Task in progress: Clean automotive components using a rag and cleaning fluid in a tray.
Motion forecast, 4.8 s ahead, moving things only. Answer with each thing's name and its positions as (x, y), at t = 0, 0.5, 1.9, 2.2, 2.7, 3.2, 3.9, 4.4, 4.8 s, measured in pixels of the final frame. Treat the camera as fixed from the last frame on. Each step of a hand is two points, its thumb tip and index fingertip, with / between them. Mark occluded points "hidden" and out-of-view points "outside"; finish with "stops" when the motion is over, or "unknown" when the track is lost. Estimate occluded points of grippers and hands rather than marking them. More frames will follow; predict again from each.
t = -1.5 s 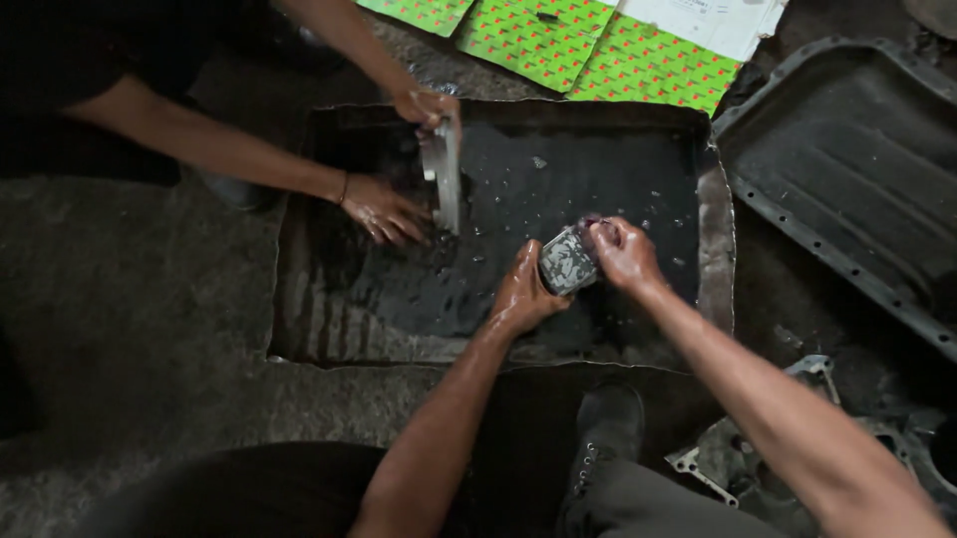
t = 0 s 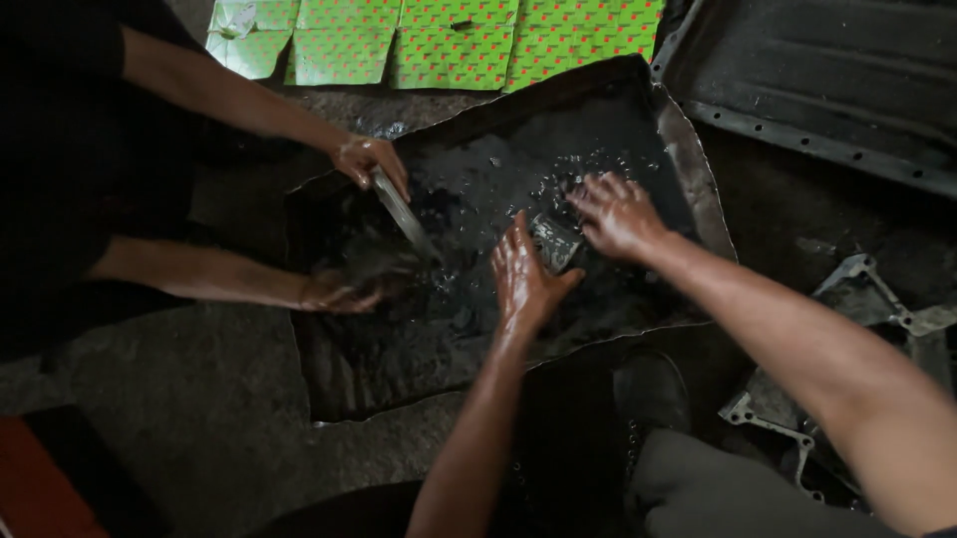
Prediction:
small rectangular metal part: (552, 242) (548, 232) (551, 239) (548, 241) (543, 244) (522, 236) (529, 242) (540, 243) (547, 233)
dark purple rag: (579, 196) (593, 189) (575, 197) (546, 199) (551, 203) (536, 188) (572, 195) (588, 209) (565, 213)
left hand: (583, 277)/(516, 210) (562, 266)/(525, 234) (555, 279)/(507, 226) (555, 277)/(514, 218) (551, 276)/(516, 221) (541, 271)/(492, 220) (534, 285)/(491, 231) (533, 281)/(507, 226) (533, 259)/(541, 196)
right hand: (581, 226)/(569, 188) (604, 222)/(583, 189) (565, 197)/(565, 182) (575, 232)/(557, 205) (560, 240)/(552, 217) (536, 220)/(532, 197) (579, 231)/(565, 189) (594, 221)/(584, 192) (563, 227)/(561, 191)

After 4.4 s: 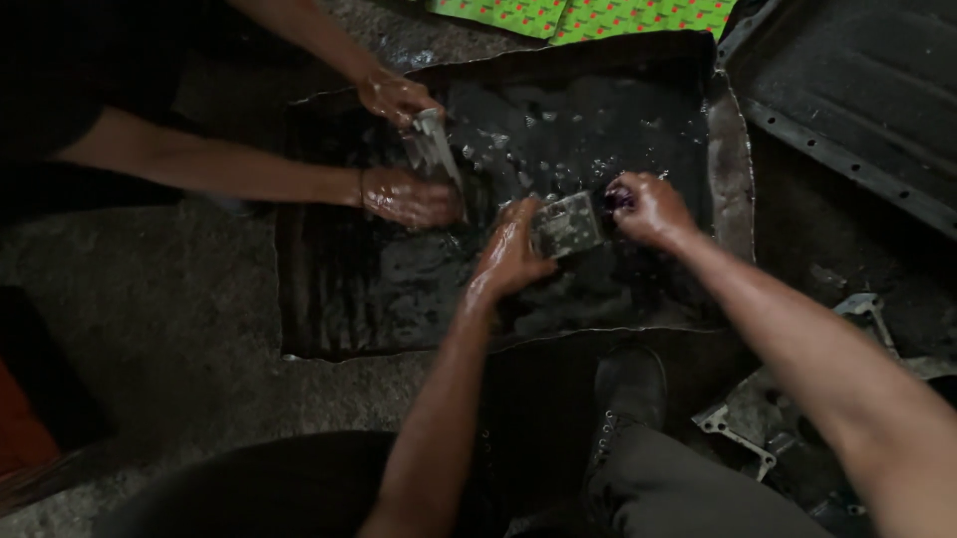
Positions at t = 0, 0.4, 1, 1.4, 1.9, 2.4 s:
small rectangular metal part: (567, 226) (577, 217) (584, 207) stops
dark purple rag: (618, 200) (600, 200) (615, 217) (632, 226) (617, 214) (612, 225)
left hand: (552, 263)/(536, 201) (556, 240)/(579, 177) (599, 256)/(575, 161) (580, 281)/(576, 165) (586, 268)/(573, 166) (585, 263)/(568, 163)
right hand: (622, 213)/(617, 182) (595, 213)/(600, 175) (600, 205)/(600, 205) (625, 200)/(624, 186) (594, 212)/(599, 201) (593, 222)/(594, 207)

